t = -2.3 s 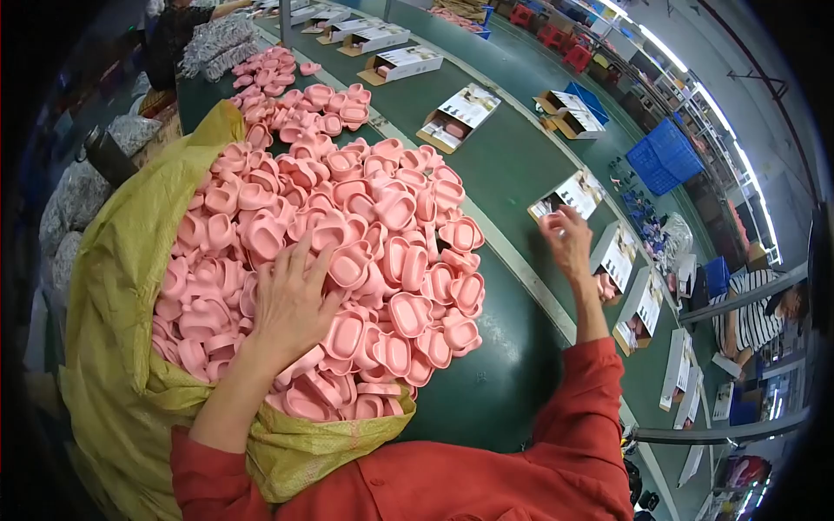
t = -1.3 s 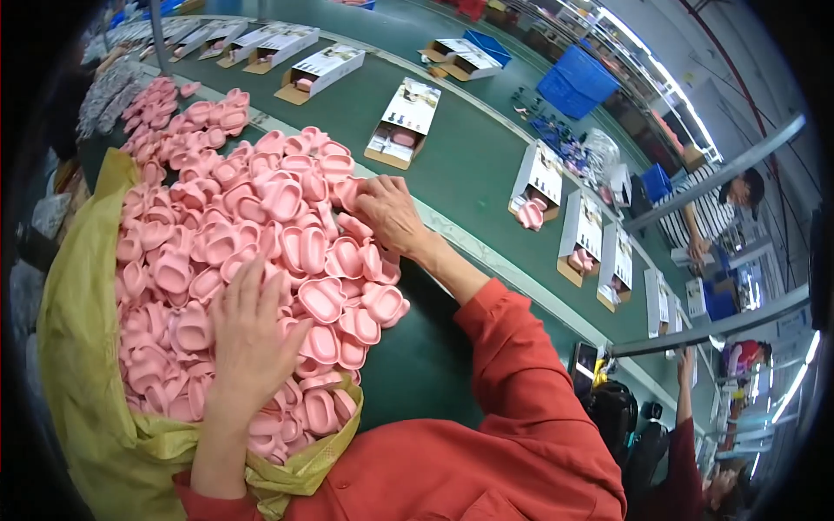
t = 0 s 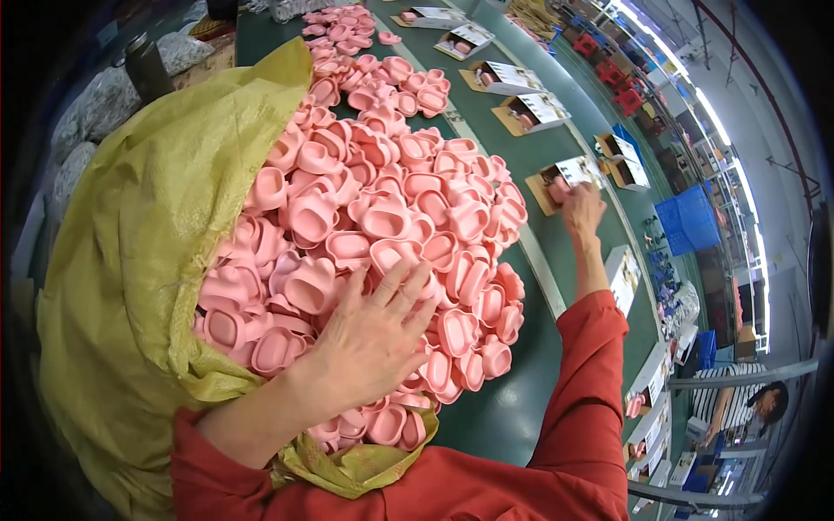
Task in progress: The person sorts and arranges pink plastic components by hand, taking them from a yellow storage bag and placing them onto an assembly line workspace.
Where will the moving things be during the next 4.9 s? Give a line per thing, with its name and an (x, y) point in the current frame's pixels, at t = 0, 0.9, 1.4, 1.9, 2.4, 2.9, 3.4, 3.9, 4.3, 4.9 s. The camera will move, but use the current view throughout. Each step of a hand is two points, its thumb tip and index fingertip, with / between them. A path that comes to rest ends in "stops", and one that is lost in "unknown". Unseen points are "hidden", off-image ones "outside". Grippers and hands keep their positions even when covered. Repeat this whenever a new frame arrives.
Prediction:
pink plastic shell: hidden (522, 218) (544, 223) (558, 252) (576, 220) (592, 249) hidden hidden hidden hidden
pink plastic shell: hidden (539, 236) (560, 229) (581, 232) (594, 264) (607, 300) hidden hidden hidden hidden
pink plastic shell: hidden (526, 257) (526, 257) (526, 257) (526, 257) (531, 255) (559, 264) (547, 206) (551, 212) hidden
pink plastic shell: hidden hidden (503, 245) (503, 245) (503, 245) (510, 242) (579, 221) (580, 261) (580, 261) hidden
pink plastic shell: hidden hidden hidden hidden hidden hidden (502, 243) (502, 243) (502, 243) (516, 197)
left hand: (420, 355)/(426, 298) (418, 355)/(419, 302) (414, 357)/(414, 306) (409, 361)/(410, 306) (410, 359)/(413, 306) (408, 357)/(412, 304) (409, 362)/(411, 306) (407, 360)/(409, 306) (408, 359)/(409, 303) (420, 321)/(413, 286)
right hand: (559, 190)/(567, 193) (558, 239)/(546, 223) (555, 238)/(564, 233) (584, 241)/(590, 236) (571, 225)/(578, 225) (524, 267)/(531, 258) (581, 222)/(592, 224) (546, 217)/(552, 216) (532, 231)/(534, 220) (517, 210)/(520, 204)

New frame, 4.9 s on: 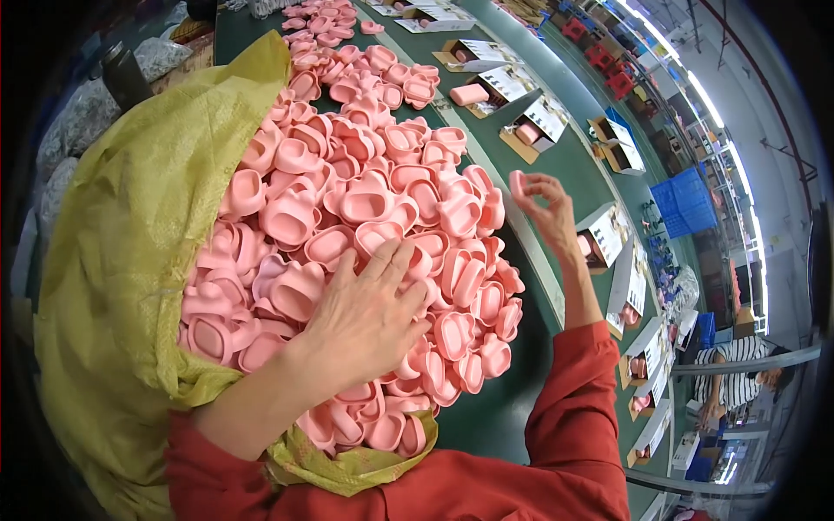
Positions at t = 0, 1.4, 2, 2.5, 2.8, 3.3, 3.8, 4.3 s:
pink plastic shell: hidden hidden (563, 240) (587, 279) (587, 279) hidden hidden hidden
pink plastic shell: (508, 318) (508, 318) (508, 318) (507, 323) (516, 296) (594, 265) (608, 303) hidden
pink plastic shell: hidden hidden hidden hidden hidden (545, 235) (536, 232) (585, 260)
left hand: (421, 324)/(412, 288) (422, 337)/(408, 292) (417, 329)/(407, 290) (416, 317)/(403, 284) (445, 287)/(442, 249) (405, 311)/(392, 279) (429, 381)/(442, 327) (425, 375)/(430, 312)
right hand: (520, 200)/(523, 195) (504, 171)/(500, 163) (577, 249)/(580, 243) (510, 336)/(518, 314) (510, 304)/(519, 287) (591, 271)/(595, 272) (515, 231)/(521, 223) (529, 276)/(539, 265)

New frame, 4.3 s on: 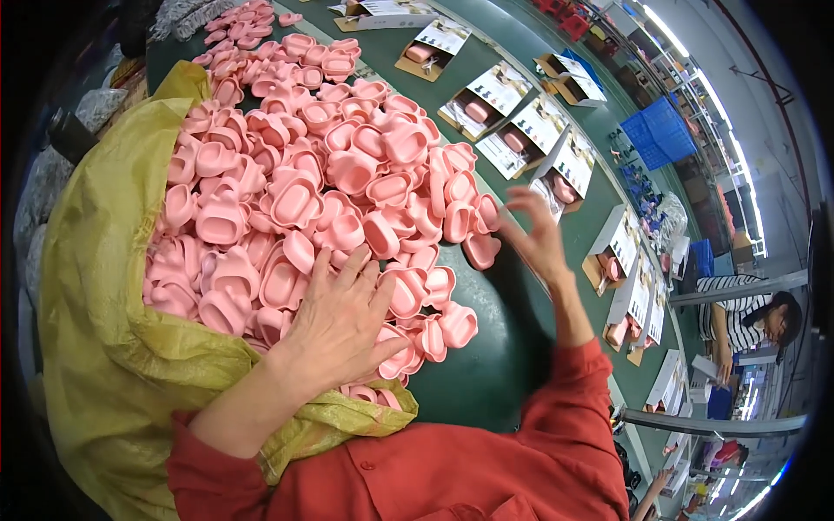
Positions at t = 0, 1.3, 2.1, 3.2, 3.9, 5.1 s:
pink plastic shell: (486, 212) (561, 209) hidden hidden hidden hidden
pink plastic shell: (481, 250) (481, 250) (481, 250) (481, 140) hidden hidden
right hand: (505, 219)/(513, 206) (555, 207)/(566, 200) (493, 218)/(503, 207) (485, 150)/(494, 148) (454, 210)/(451, 184) (540, 179)/(548, 166)

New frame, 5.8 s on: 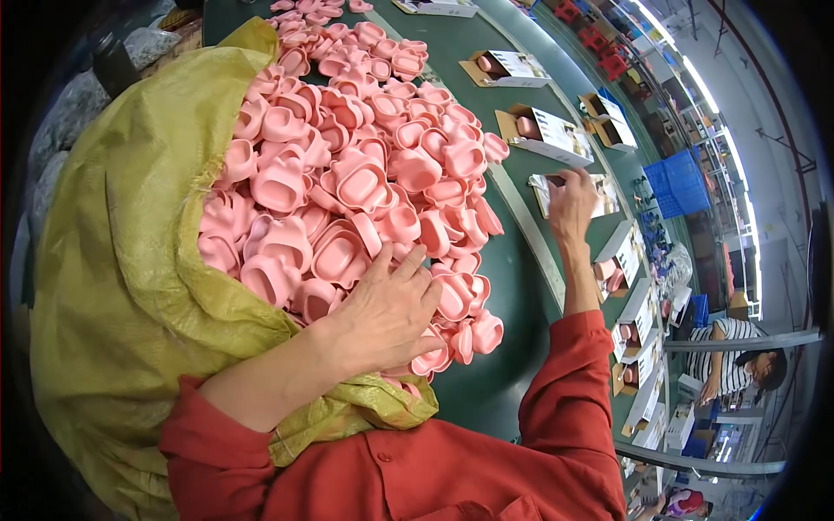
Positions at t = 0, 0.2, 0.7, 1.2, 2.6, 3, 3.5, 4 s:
pink plastic shell: (494, 147) (494, 147) (566, 180) (584, 217) hidden hidden hidden hidden
pink plastic shell: hidden hidden hidden hidden (604, 242) (614, 272) (625, 319) (625, 319)
pink plastic shell: hidden hidden hidden hidden (551, 221) (551, 221) (555, 232) (579, 203)
left hand: (433, 339)/(434, 278) (432, 341)/(433, 279) (435, 339)/(435, 277) (417, 275)/(402, 200) (417, 247)/(418, 190) stops
right hand: (550, 181)/(561, 172) (506, 164)/(508, 143) (567, 173)/(581, 175) (458, 157)/(472, 138) (600, 230)/(610, 240) (604, 267)/(614, 271) (546, 231)/(552, 226) (567, 215)/(575, 212)

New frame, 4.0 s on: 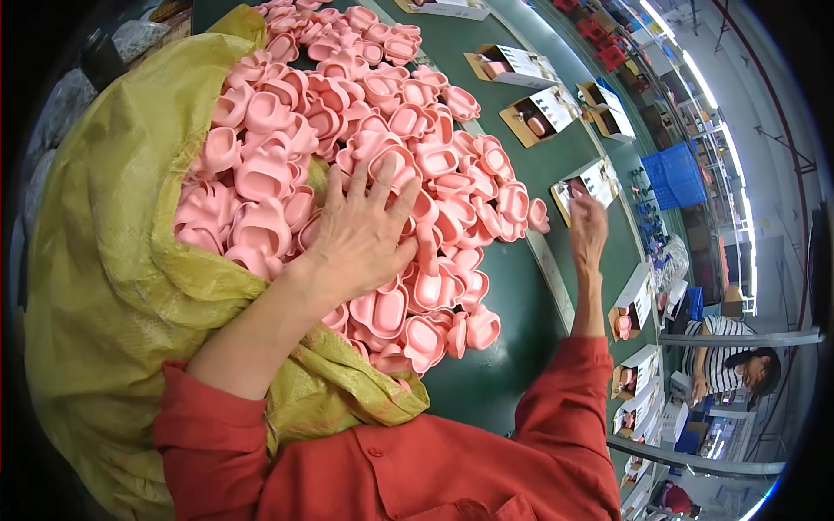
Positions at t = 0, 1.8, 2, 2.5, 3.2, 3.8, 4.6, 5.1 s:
pink plastic shell: hidden (502, 213) (505, 181) (503, 181) hidden hidden hidden hidden
pink plastic shell: hidden hidden hidden (508, 218) (508, 218) (508, 218) (542, 151) (556, 180)
left hand: (405, 238)/(409, 174) (411, 237)/(406, 175) (419, 238)/(412, 180) (411, 237)/(407, 178) (412, 244)/(416, 181) (416, 244)/(419, 180) stops
right hand: (564, 203)/(572, 200) (551, 174)/(562, 169) (508, 194)/(513, 182) (506, 185)/(511, 189) (493, 151)/(501, 148) (561, 147)/(571, 153) (549, 163)/(556, 167) (501, 141)/(503, 133)

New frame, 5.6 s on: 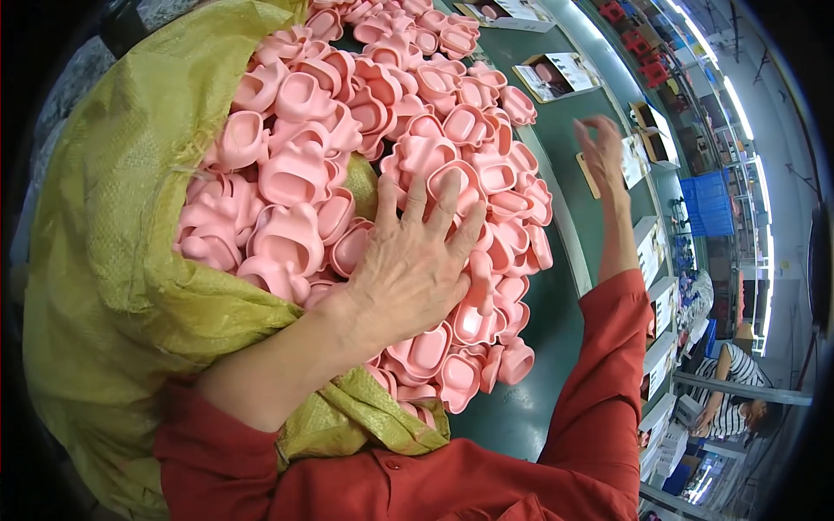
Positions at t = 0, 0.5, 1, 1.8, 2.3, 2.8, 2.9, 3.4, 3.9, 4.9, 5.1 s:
pink plastic shell: (517, 106) (500, 107) (556, 165) (602, 226) (609, 271) (611, 304) (615, 284) (623, 268) (634, 319) hidden hidden
pink plastic shell: hidden hidden (540, 275) (540, 275) (540, 275) (540, 275) (540, 275) (540, 275) (539, 265) (636, 240) hidden
right hand: (567, 121)/(579, 121) (494, 106)/(496, 98) (553, 185)/(562, 168) (599, 238)/(615, 232) (623, 266)/(629, 270) (608, 303)/(614, 307) (609, 289)/(614, 292) (619, 263)/(624, 267) (534, 279)/(547, 264) (624, 227)/(633, 225) (558, 217)/(563, 207)

